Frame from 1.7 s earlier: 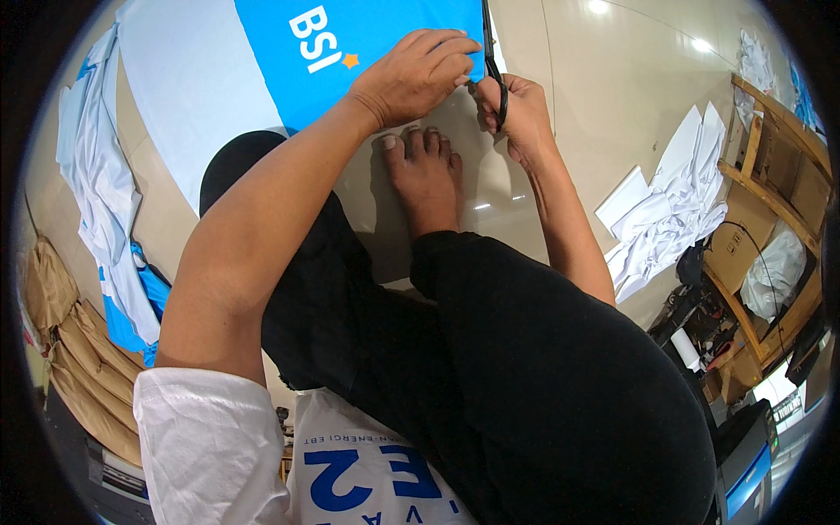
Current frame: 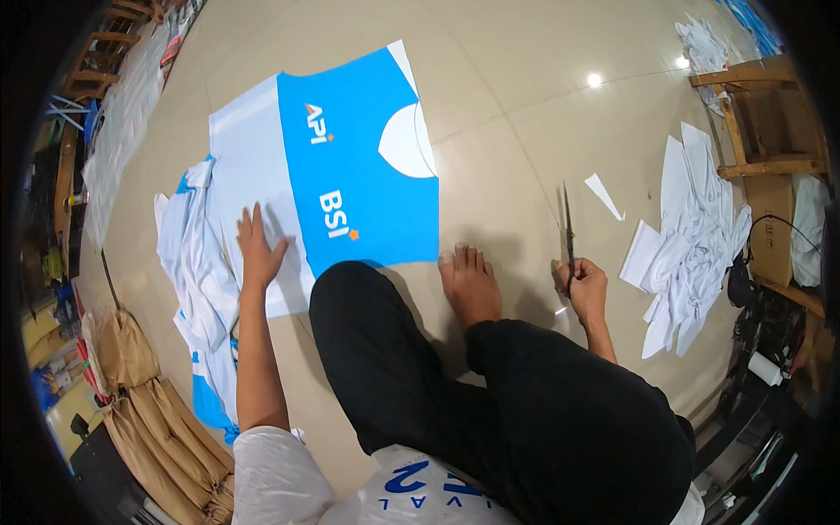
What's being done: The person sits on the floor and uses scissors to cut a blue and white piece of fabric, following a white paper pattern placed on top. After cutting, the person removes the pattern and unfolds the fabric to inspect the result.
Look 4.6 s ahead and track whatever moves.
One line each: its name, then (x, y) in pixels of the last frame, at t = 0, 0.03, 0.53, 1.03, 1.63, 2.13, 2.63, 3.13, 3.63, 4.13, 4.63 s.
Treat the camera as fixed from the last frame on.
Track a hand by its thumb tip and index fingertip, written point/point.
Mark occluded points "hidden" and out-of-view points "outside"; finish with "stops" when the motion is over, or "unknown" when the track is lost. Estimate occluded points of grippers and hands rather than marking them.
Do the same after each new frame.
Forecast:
black scissors: (570, 240) (564, 238) (498, 240) (488, 221) (482, 210) (482, 209) (481, 207) (481, 207) (483, 204) (493, 181) (493, 174)
blue and white printed shirt panel: (322, 171) (321, 170) (320, 175) (324, 179) (320, 186) (320, 190) (321, 193) (321, 196) (322, 197) (324, 202) (324, 205)
left hand: (292, 236)/(263, 202) (295, 229)/(271, 199) (440, 215)/(430, 201) stops
right hand: (560, 262)/(570, 280) (557, 263)/(567, 280) (497, 264)/(521, 277) (491, 245)/(510, 253) (488, 235)/(506, 243) (489, 235)/(505, 243) (490, 233)/(507, 241) (491, 234)/(508, 241) (492, 231)/(510, 238) (521, 196)/(537, 189) (521, 184)/(537, 173)

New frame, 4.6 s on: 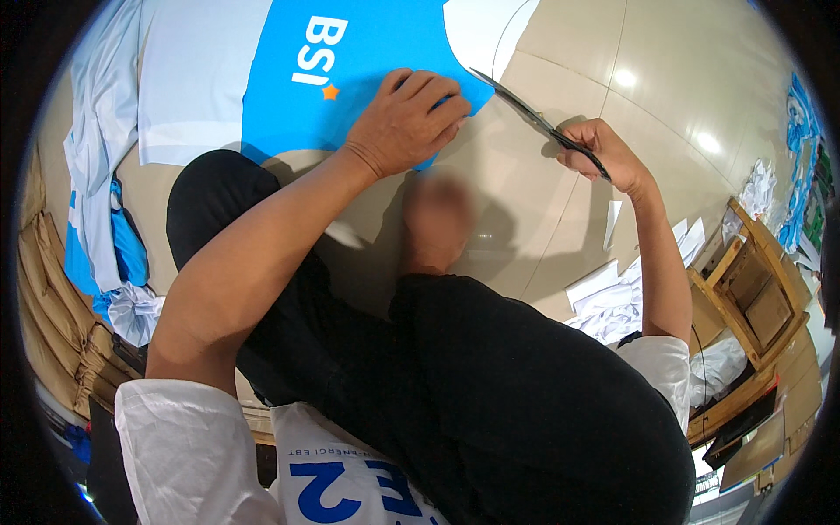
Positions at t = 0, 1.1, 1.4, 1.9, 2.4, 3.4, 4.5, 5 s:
black scissors: (539, 122) (537, 118) (537, 119) (534, 121) (529, 122) (518, 126) (505, 123) (499, 126)
right hand: (561, 156)/(585, 163) (564, 152)/(588, 157) (565, 152)/(588, 157) (560, 153)/(586, 162) (554, 157)/(579, 168) (527, 161)/(553, 176) (511, 158)/(539, 175) (502, 163)/(526, 180)

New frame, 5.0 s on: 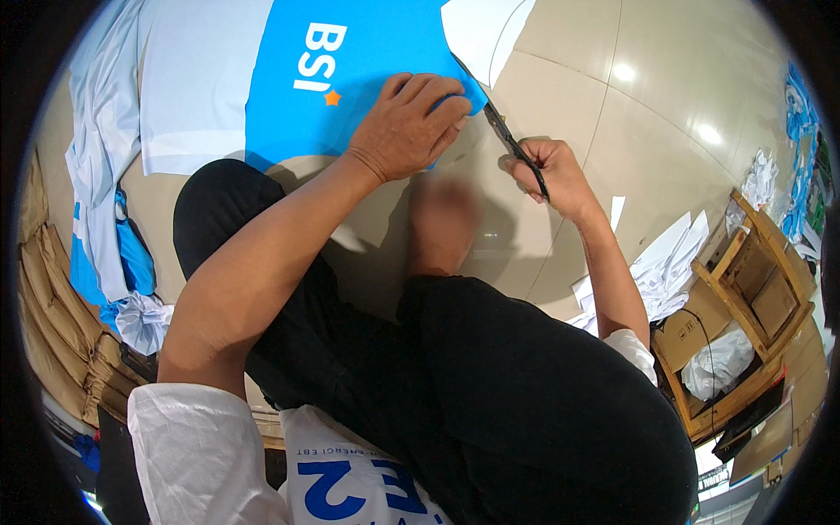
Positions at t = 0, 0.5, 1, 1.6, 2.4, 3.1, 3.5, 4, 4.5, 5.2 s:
black scissors: (500, 126) (497, 128) (493, 123) (487, 124) (480, 127) (478, 122) (475, 123) (469, 123) stops
blue and white printed shirt panel: (304, 33) (304, 33) (304, 32) (305, 34) (305, 35) (306, 35) (304, 34) (302, 27) (311, 13) (319, 5)
right hand: (505, 163)/(529, 179) (499, 164)/(516, 181) (490, 154)/(506, 171) (482, 156)/(500, 173) (476, 161)/(488, 176) (472, 153)/(482, 166) (464, 154)/(476, 168) (458, 149)/(470, 165) (452, 148)/(466, 163) (447, 141)/(459, 159)

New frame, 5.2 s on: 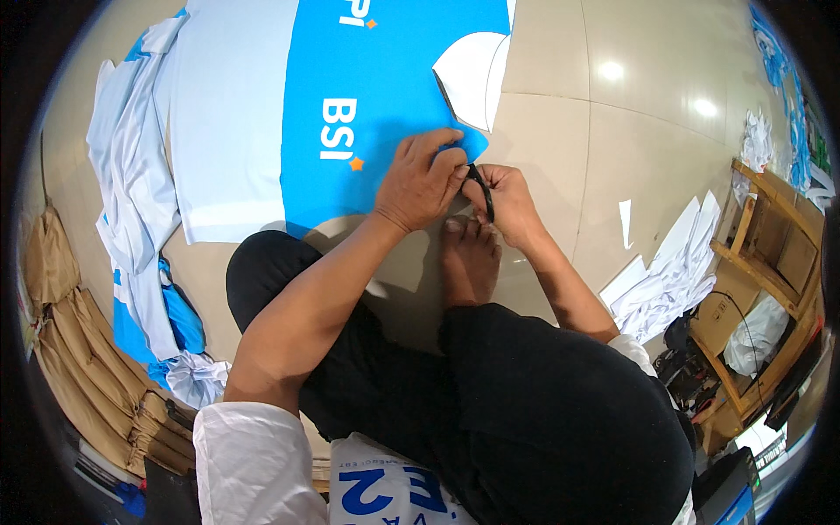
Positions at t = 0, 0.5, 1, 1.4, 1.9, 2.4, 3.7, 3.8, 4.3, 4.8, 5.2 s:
black scissors: (472, 169) (471, 170) (471, 169) (471, 170) (470, 161) (491, 179) (498, 178) (501, 182) (500, 162) (516, 134) (513, 128)
blue and white printed shirt panel: (325, 81) (326, 82) (326, 82) (327, 78) (328, 73) (318, 54) (367, 109) (376, 110) (369, 103) stops
right hand: (461, 185)/(474, 199) (459, 186)/(472, 201) (457, 184)/(470, 199) (457, 183)/(469, 199) (471, 198)/(482, 212) (494, 218)/(509, 228) (486, 218)/(499, 231) (489, 218)/(501, 232) (493, 193)/(504, 213) (523, 171)/(546, 183) (520, 162)/(539, 175)

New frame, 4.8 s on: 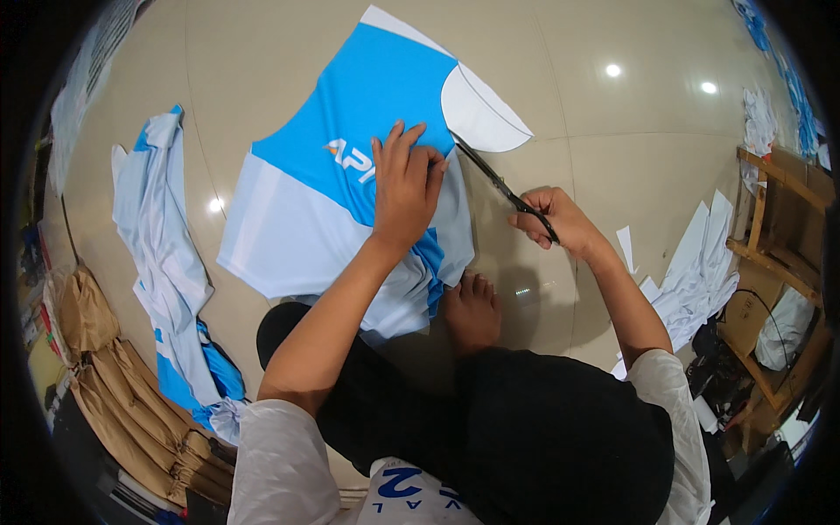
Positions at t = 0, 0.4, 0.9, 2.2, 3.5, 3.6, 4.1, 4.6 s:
black scissors: (500, 185) (496, 180) (496, 175) (487, 185) (482, 182) (482, 182) (477, 187) (470, 189)
right hand: (511, 220)/(535, 229) (507, 213)/(527, 222) (503, 208)/(529, 219) (496, 221)/(509, 230) (489, 220)/(501, 229) (490, 220)/(501, 228) (480, 221)/(488, 233) (467, 224)/(474, 238)

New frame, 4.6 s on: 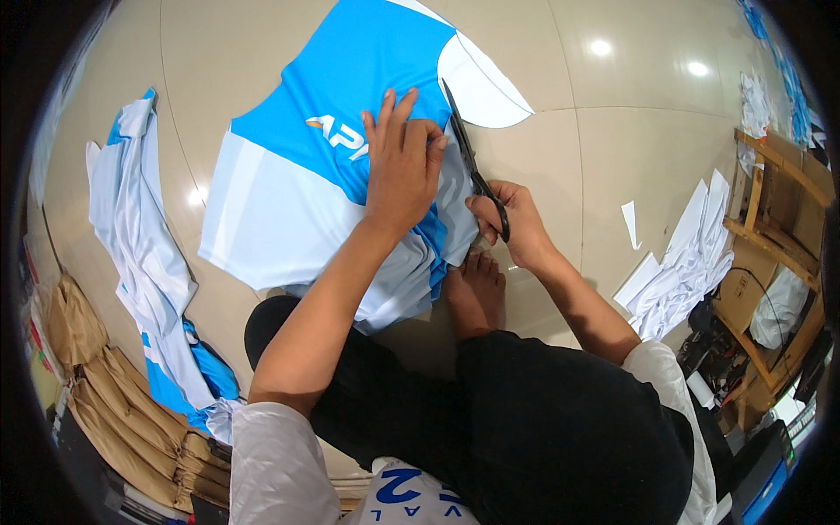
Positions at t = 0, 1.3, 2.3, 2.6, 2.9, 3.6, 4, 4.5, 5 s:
left hand: (440, 137)/(434, 135) (412, 115)/(357, 73) unknown

